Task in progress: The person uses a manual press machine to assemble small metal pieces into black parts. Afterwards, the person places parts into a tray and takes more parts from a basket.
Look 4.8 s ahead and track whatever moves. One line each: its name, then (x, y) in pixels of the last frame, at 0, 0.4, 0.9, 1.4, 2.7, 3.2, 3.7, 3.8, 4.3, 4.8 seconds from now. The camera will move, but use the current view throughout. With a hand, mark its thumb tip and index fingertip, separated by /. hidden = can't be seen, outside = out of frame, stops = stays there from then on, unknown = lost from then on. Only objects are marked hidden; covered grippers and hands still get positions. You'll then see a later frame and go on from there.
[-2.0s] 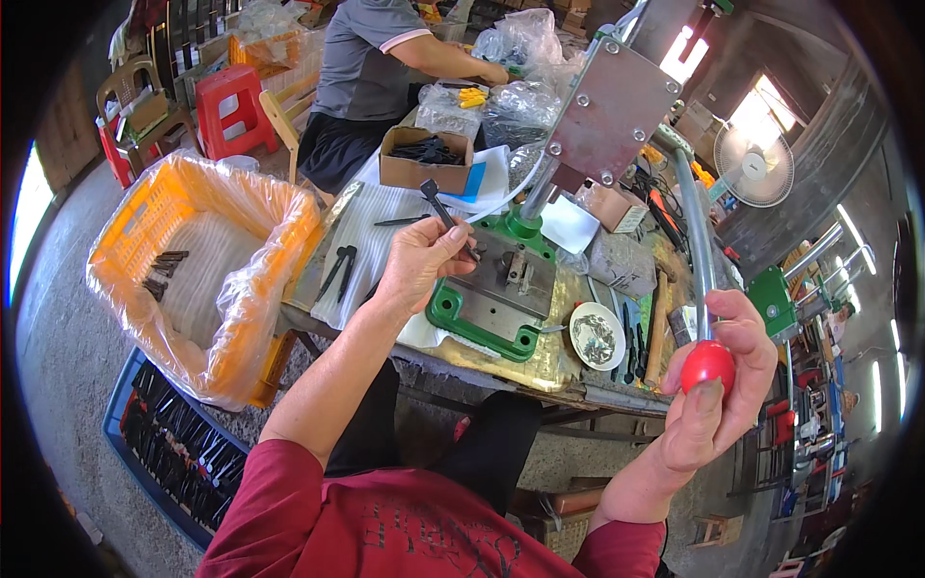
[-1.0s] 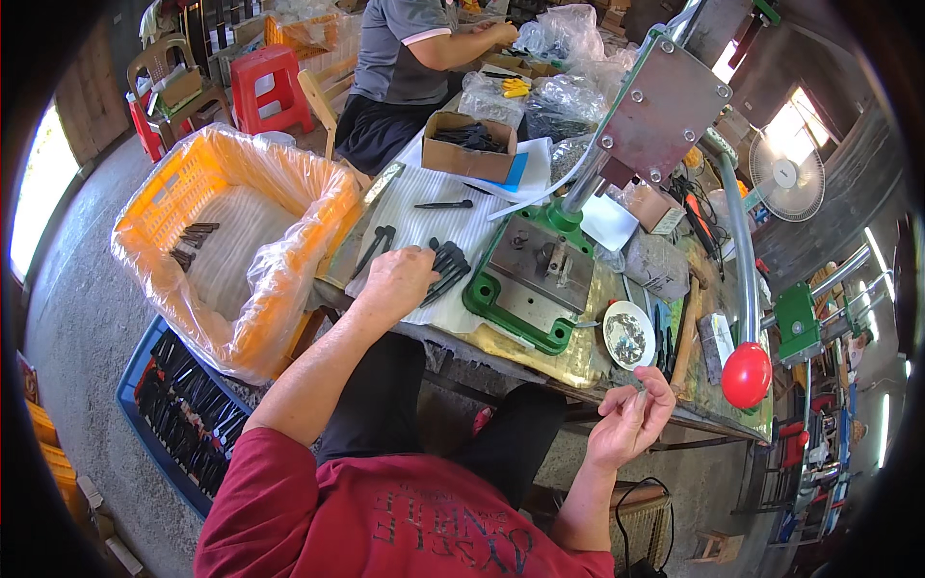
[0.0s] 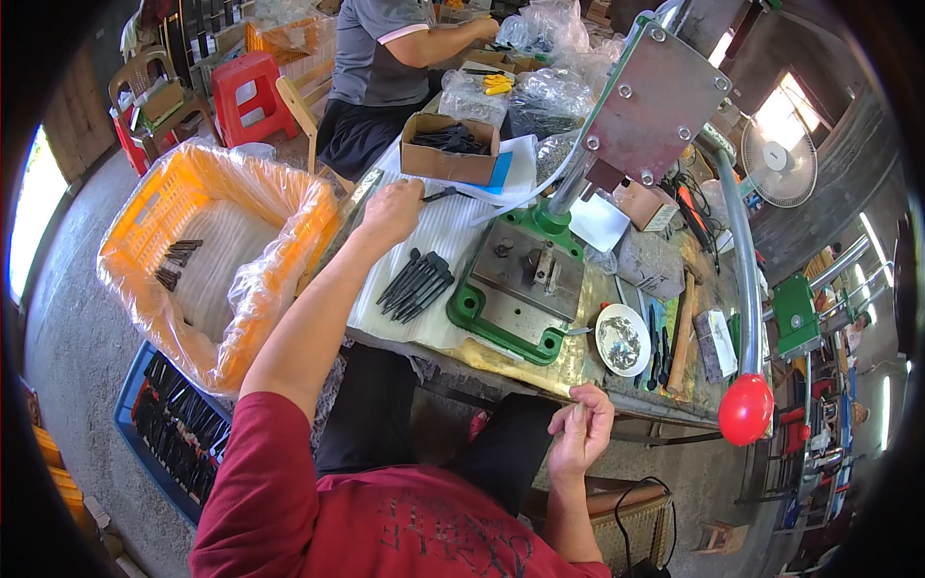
black plastic part: (432, 197) (480, 314) (498, 359) (492, 359) (489, 371) (488, 370) (489, 370) (489, 370) (499, 368) (538, 357)
small metal piece: hidden hidden hidden hidden hidden hidden (630, 339) (630, 338) (626, 341) (550, 372)
left hand: (422, 204)/(419, 196) (480, 325)/(493, 302) (502, 375)/(508, 366) (494, 373)/(497, 368) (487, 385)/(492, 382) (485, 384)/(489, 383) (486, 384)/(491, 384) (487, 384)/(492, 384) (497, 382)/(501, 382) (540, 372)/(544, 372)
right hand: (581, 406)/(584, 394) (521, 397)/(517, 391) (507, 398)/(495, 403) (622, 358)/(623, 355) (621, 340)/(622, 340) (634, 333)/(635, 333) (639, 331)/(638, 329) (639, 331)/(638, 329) (638, 332)/(637, 336) (568, 365)/(564, 367)

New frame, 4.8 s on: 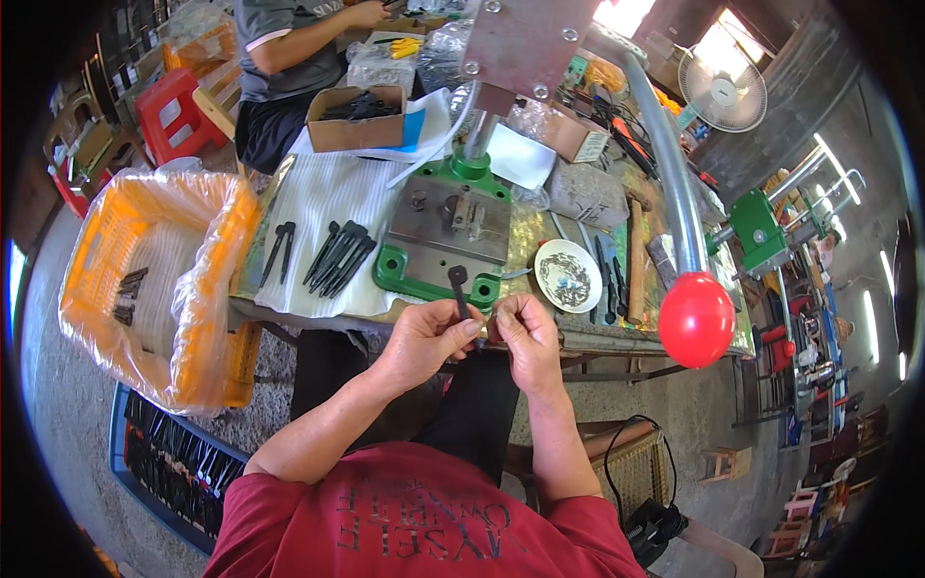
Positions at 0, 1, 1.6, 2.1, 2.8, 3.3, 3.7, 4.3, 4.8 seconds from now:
black plastic part: (464, 306) (421, 302) (418, 306) (417, 310) (420, 309) (414, 309) (411, 305) (398, 242) (441, 170)
small metal piece: (488, 321) (460, 338) (458, 337) (457, 341) (456, 340) (456, 339) (453, 334) hidden hidden
left hand: (476, 323)/(482, 322) (433, 310)/(444, 308) (425, 311)/(437, 307) (433, 321)/(441, 315) (437, 322)/(443, 319) (428, 315)/(437, 313) (430, 314)/(437, 308) (419, 248)/(426, 245) (451, 179)/(453, 177)
right hand: (505, 310)/(503, 314) (474, 333)/(469, 340) (468, 338)/(463, 347) (466, 342)/(463, 352) (466, 343)/(461, 351) (465, 340)/(462, 346) (463, 331)/(461, 341) (479, 331)/(467, 337) (486, 347)/(476, 351)

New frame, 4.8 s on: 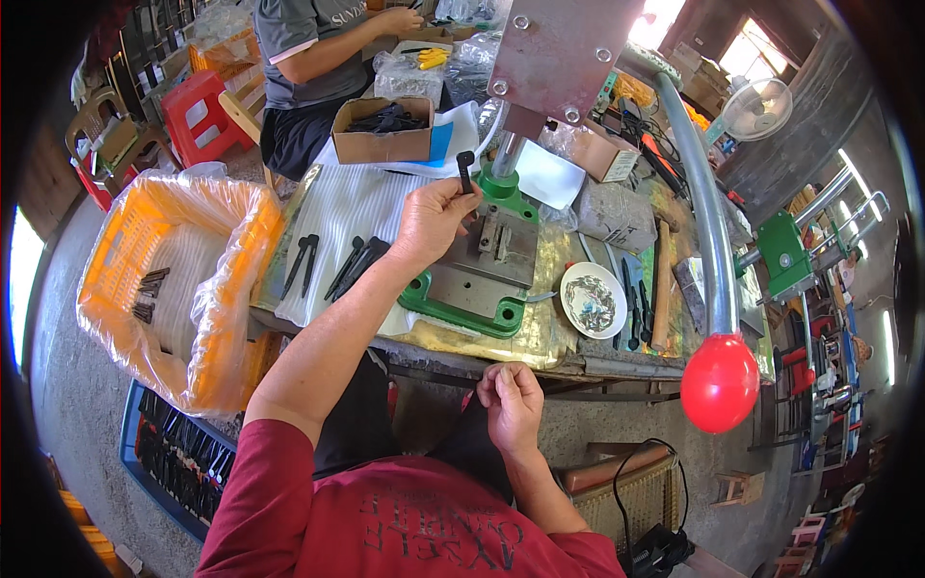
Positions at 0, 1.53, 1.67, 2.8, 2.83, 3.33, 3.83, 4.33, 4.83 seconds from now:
black plastic part: (467, 188) (492, 197) (491, 197) (498, 202) (497, 201) (497, 199) (495, 200) (494, 184) (430, 177)
press lever with red knob: (713, 238) (703, 221) (702, 219) (642, 214) (641, 213) (721, 203) (638, 213) (695, 208) (707, 213)
left hand: (477, 198)/(479, 195) (491, 206)/(489, 201) (491, 206)/(488, 202) (498, 211)/(492, 205) (497, 211)/(491, 205) (497, 211)/(492, 204) (496, 209)/(492, 201) (494, 195)/(492, 189) (445, 184)/(453, 187)
right hand: (506, 370)/(496, 374) (691, 460)/(751, 322) (695, 434)/(733, 317) (565, 329)/(572, 331) (563, 329)/(571, 331) (772, 330)/(737, 341) (558, 325)/(571, 328) (688, 348)/(680, 346) (705, 402)/(705, 332)

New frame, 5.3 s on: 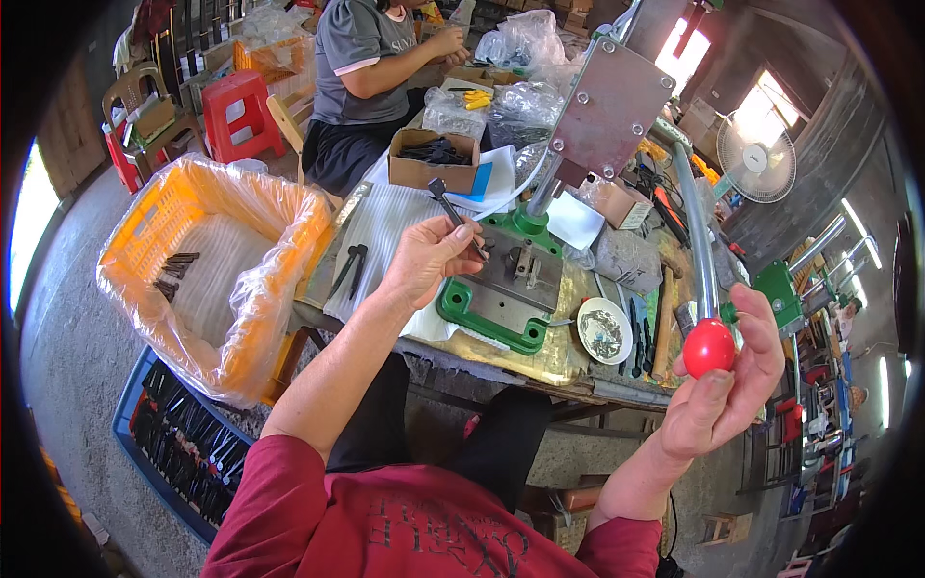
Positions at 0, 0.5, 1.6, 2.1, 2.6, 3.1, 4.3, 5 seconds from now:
black plastic part: (457, 220) (433, 234) (510, 225) (514, 227) (523, 233) (527, 233) (532, 234) (522, 230)
press lever with red knob: (699, 246) (704, 263) (704, 263) (704, 263) (704, 263) (701, 243) (710, 245) (670, 247)
left hand: (469, 227)/(477, 229) (447, 240)/(455, 242) (517, 232)/(517, 231) (518, 234)/(518, 233) (521, 240)/(520, 237) (522, 242)/(522, 237) (526, 242)/(525, 238) (519, 236)/(521, 234)
right hand: (723, 370)/(746, 313) (674, 387)/(689, 364) (620, 383)/(625, 366) unknown

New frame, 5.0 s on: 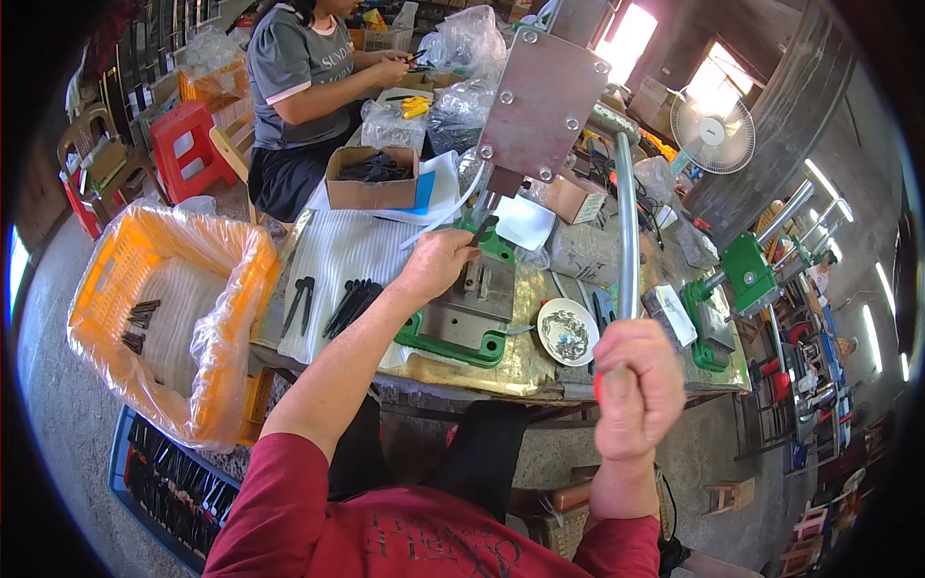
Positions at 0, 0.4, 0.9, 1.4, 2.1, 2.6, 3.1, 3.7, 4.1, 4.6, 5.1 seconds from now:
black plastic part: (476, 240) (480, 228) (425, 226) (379, 250) (337, 262) (357, 305) hidden hidden hidden hidden hidden
press lever with red knob: (630, 253) (661, 254) stops
bunch of black plastic parts: (353, 305) (353, 305) (353, 305) (353, 305) (353, 305) (353, 305) (363, 310) (369, 304) (370, 297) (369, 293) (359, 286)
left hand: (472, 247)/(474, 244) (478, 239)/(477, 237) (440, 232)/(447, 235) (397, 257)/(407, 254) (351, 275)/(357, 275) (364, 317)/(353, 310) (380, 314)/(358, 287) (376, 317)/(362, 285) (368, 311)/(361, 276) (365, 304)/(358, 289) (363, 301)/(352, 283)
right hand: (598, 369)/(607, 363) (648, 370)/(656, 350) (655, 394)/(663, 344) (680, 408)/(694, 355) (535, 366)/(533, 361) (532, 357)/(532, 353) (525, 359)/(527, 356) stops

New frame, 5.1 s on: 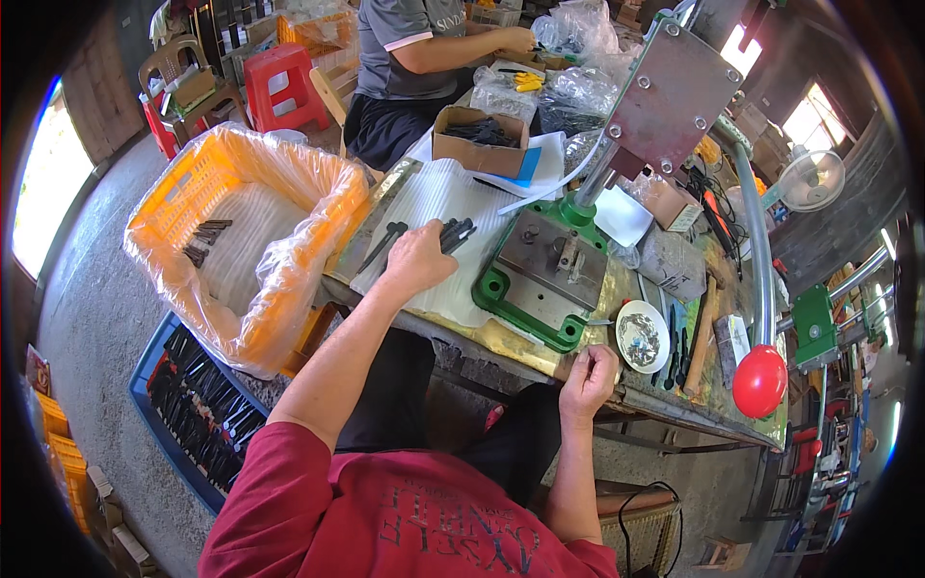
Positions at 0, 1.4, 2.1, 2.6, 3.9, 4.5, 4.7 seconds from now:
bunch of black plastic parts: (449, 238) (439, 234) (441, 243) (424, 226) (197, 402) (217, 401) (220, 401)
left hand: (443, 258)/(435, 238) (461, 254)/(454, 217) (467, 256)/(464, 237) (461, 236)/(451, 229) (215, 378)/(211, 374) (217, 381)/(214, 389) (220, 378)/(216, 389)
right hand: (588, 352)/(591, 349) (587, 353)/(590, 351) (587, 354)/(591, 351) (591, 351)/(596, 345) (611, 334)/(619, 327) stops

